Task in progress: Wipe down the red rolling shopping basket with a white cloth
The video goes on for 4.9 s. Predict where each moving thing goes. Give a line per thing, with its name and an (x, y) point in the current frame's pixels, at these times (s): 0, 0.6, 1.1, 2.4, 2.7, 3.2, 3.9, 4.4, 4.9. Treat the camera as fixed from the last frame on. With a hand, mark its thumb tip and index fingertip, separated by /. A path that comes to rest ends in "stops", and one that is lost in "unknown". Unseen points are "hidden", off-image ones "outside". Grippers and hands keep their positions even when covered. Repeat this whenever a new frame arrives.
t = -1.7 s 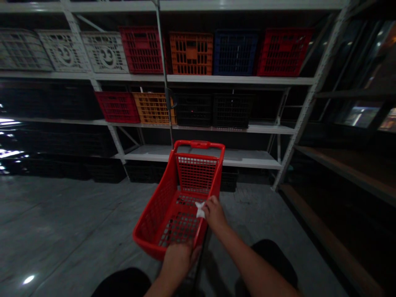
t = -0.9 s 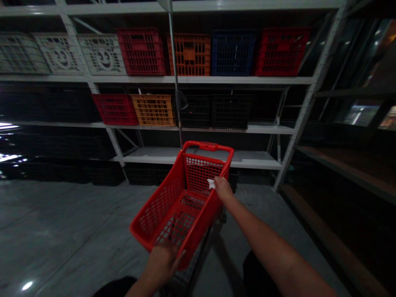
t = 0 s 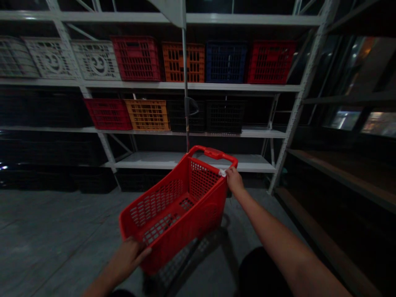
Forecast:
red rolling shopping basket: (181, 213) (180, 205) (179, 209) (168, 215) (163, 215) (153, 216) (152, 208) (154, 205) (160, 202)
white cloth: (223, 173) (225, 174) (240, 173) (223, 183) (220, 172) (209, 190) (202, 176) (198, 169) (196, 186)
left hand: (152, 246)/(143, 257) (193, 199)/(187, 204) (186, 205)/(179, 211) (165, 214)/(161, 218) (162, 215)/(157, 220) (204, 204)/(199, 196) (208, 205)/(200, 202) (203, 212)/(194, 207) (196, 216)/(187, 210)
right hand: (227, 174)/(222, 174) (225, 179)/(223, 177) (241, 174)/(238, 173) (227, 189)/(223, 187) (225, 174)/(223, 175) (215, 192)/(214, 193) (207, 194)/(205, 193) (203, 168)/(202, 169) (202, 184)/(201, 185)

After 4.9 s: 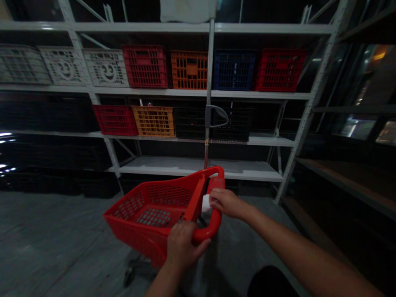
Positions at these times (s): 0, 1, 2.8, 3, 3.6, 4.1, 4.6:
red rolling shopping basket: (168, 221) (175, 217) (169, 211) (172, 209) (176, 208) (180, 207) (181, 209)
white cloth: (206, 203) (224, 191) (183, 223) (187, 208) (208, 185) (225, 172) (213, 197)
left hand: (208, 238)/(197, 230) (205, 235)/(195, 223) (192, 235)/(181, 231) (193, 233)/(180, 224) (184, 232)/(172, 224) (169, 235)/(164, 222) (183, 216)/(168, 217)
right hand: (213, 200)/(212, 202) (228, 192)/(224, 189) (192, 224)/(188, 227) (195, 199)/(194, 202) (211, 186)/(210, 191) (231, 175)/(224, 173) (221, 207)/(211, 197)

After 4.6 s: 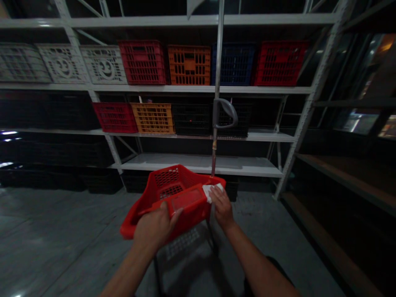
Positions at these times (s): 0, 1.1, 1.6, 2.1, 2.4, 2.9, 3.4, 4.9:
white cloth: (210, 191) (220, 185) (193, 198) (202, 193) (203, 196) (206, 199) (216, 183) (188, 164)
left hand: (179, 208)/(166, 209) (169, 214)/(154, 204) (161, 212)/(149, 207) (157, 212)/(146, 213) (158, 211)/(145, 212) (155, 207)/(146, 205) (153, 201)/(151, 190) (182, 244)/(184, 222)
right hand: (217, 201)/(208, 191) (220, 190)/(216, 186) (204, 199)/(195, 199) (209, 194)/(212, 198) (210, 199)/(211, 201) (211, 200)/(210, 204) (219, 179)/(215, 178) (184, 166)/(185, 160)

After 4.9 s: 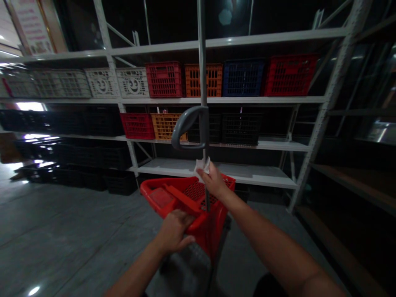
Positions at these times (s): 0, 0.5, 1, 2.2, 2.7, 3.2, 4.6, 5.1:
red rolling shopping basket: (197, 208) (209, 209) (214, 211) (206, 217) (209, 221) (211, 223) (216, 226) (219, 229)
white cloth: (202, 168) (198, 174) (220, 199) (210, 193) (196, 200) (181, 208) hidden (181, 200)
left hand: (196, 241)/(196, 223) (192, 217)/(187, 218) (184, 212)/(183, 215) (175, 220)/(162, 224) (174, 224)/(161, 225) (174, 225)/(162, 227) (179, 231)/(164, 234) (178, 228)/(165, 230)
right hand: (198, 169)/(199, 164) (197, 174)/(196, 169) (225, 206)/(218, 195) (216, 203)/(207, 192) unknown

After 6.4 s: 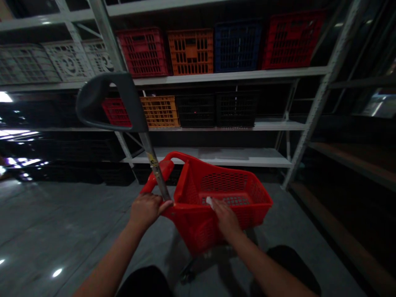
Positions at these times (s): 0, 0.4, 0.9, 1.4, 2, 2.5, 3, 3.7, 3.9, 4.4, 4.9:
red rolling shopping basket: (213, 208) (212, 205) (207, 204) (207, 203) (206, 202) (205, 202) (201, 208) stops
white cloth: (210, 201) (195, 201) (231, 200) (243, 197) (186, 194) (254, 197) (232, 227) (210, 260) (214, 267) (210, 267) (197, 253)
left hand: (171, 203)/(159, 206) (174, 196)/(162, 201) (167, 192)/(157, 196) (167, 191)/(157, 195) (168, 192)/(157, 196) (168, 192)/(159, 194) (189, 224)/(180, 207) (210, 255)/(208, 258) (213, 261)/(212, 261) (204, 262)/(206, 252) (195, 245)/(193, 234)
right hand: (221, 215)/(209, 201) (203, 211)/(195, 197) (237, 211)/(228, 198) (249, 209)/(240, 195) (184, 209)/(178, 194) (262, 207)/(250, 195) (243, 223)/(239, 209) (219, 194)/(224, 196) (205, 187)/(210, 190) (197, 188)/(200, 190) (196, 226)/(194, 219)

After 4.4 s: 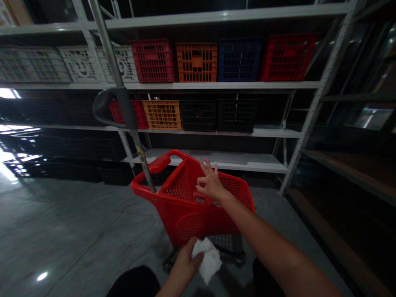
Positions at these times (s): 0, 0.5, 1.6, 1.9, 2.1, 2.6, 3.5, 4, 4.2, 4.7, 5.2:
white cloth: (207, 259) (197, 244) (199, 253) (188, 239) (186, 237) (186, 240) (193, 214) (191, 205) (163, 197) (183, 198) (217, 201)
left hand: (202, 254)/(204, 245) (195, 237)/(193, 227) (201, 244)/(198, 249) (190, 235)/(193, 238) (186, 231)/(189, 230) (182, 230)/(189, 240) (158, 223)/(163, 213) (159, 189)/(155, 190) (161, 188)/(156, 190) (165, 186)/(159, 188) (165, 184)/(159, 185)
right hand: (198, 186)/(201, 188) (196, 219)/(195, 213) (201, 224)/(200, 224) (189, 274)/(186, 250) (189, 260)/(183, 235) (194, 229)/(186, 231) (196, 208)/(193, 208) (196, 213)/(186, 202) (168, 203)/(158, 192) (187, 204)/(178, 197) (225, 209)/(214, 203)

